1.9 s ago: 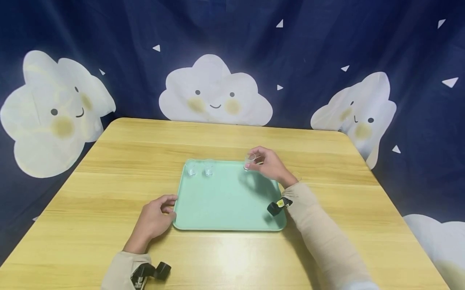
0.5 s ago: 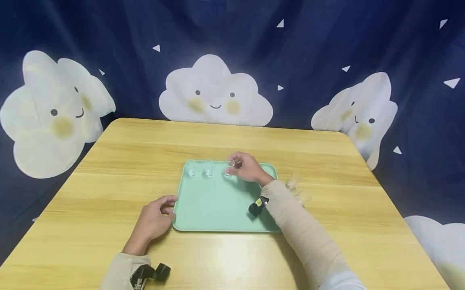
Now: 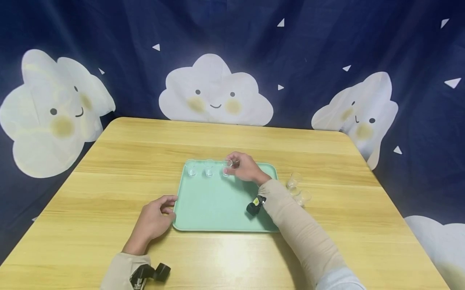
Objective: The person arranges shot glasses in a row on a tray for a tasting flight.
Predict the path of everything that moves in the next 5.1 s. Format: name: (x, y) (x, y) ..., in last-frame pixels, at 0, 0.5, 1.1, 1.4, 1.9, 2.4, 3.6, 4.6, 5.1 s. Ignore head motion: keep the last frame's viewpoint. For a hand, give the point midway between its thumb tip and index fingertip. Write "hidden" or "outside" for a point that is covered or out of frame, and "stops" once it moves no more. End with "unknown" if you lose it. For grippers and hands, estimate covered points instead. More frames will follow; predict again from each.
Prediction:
clear shot glass: (294, 182) (294, 182) (294, 182) (294, 182) (294, 182) (294, 182) (294, 182) (297, 180) (299, 174)
right hand: (223, 167) (222, 167) (225, 166) (234, 163) (252, 157) (274, 156) (296, 179) (293, 181) (295, 176)

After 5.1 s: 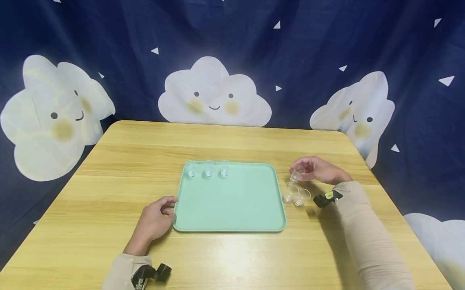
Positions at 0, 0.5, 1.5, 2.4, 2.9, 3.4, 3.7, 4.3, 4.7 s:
clear shot glass: (297, 173) (293, 166) (272, 165) (256, 164) (249, 165) (245, 167) (243, 167) stops
right hand: (294, 175) (289, 166) (267, 165) (251, 163) (243, 165) (238, 166) stops

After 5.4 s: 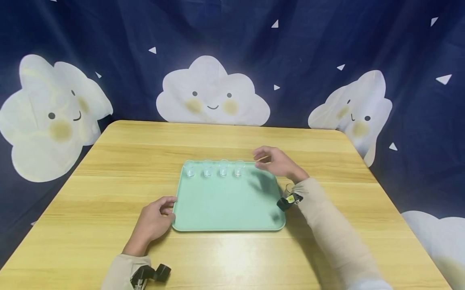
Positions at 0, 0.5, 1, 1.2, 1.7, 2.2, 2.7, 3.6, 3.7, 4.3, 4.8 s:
clear shot glass: (301, 195) (301, 195) (301, 195) (301, 195) (301, 197) (302, 196) (306, 193) (300, 177) (298, 174) (283, 169) (271, 167)
right hand: (253, 160) (275, 168) (294, 182) (298, 187) (301, 196) (302, 199) (306, 192) (299, 175) (298, 174) (284, 168) (272, 166)

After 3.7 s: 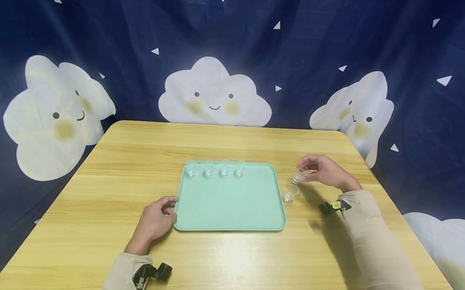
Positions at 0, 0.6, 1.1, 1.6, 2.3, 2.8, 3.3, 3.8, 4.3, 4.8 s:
clear shot glass: (299, 175) (284, 169) (272, 168) (263, 167) (255, 169) stops
right hand: (299, 174) (285, 168) (273, 167) (261, 167) (251, 167) (250, 168) (251, 169) (256, 166) (273, 161) (287, 183)

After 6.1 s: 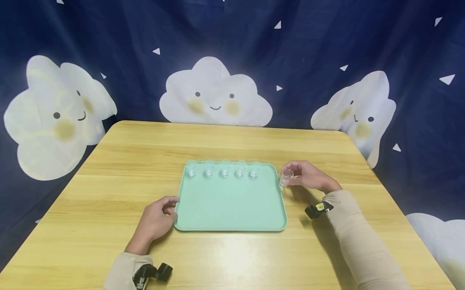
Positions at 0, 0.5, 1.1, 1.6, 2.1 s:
clear shot glass: (286, 177) (278, 169) (271, 169) stops
right hand: (282, 178) (274, 168) (267, 168) stops

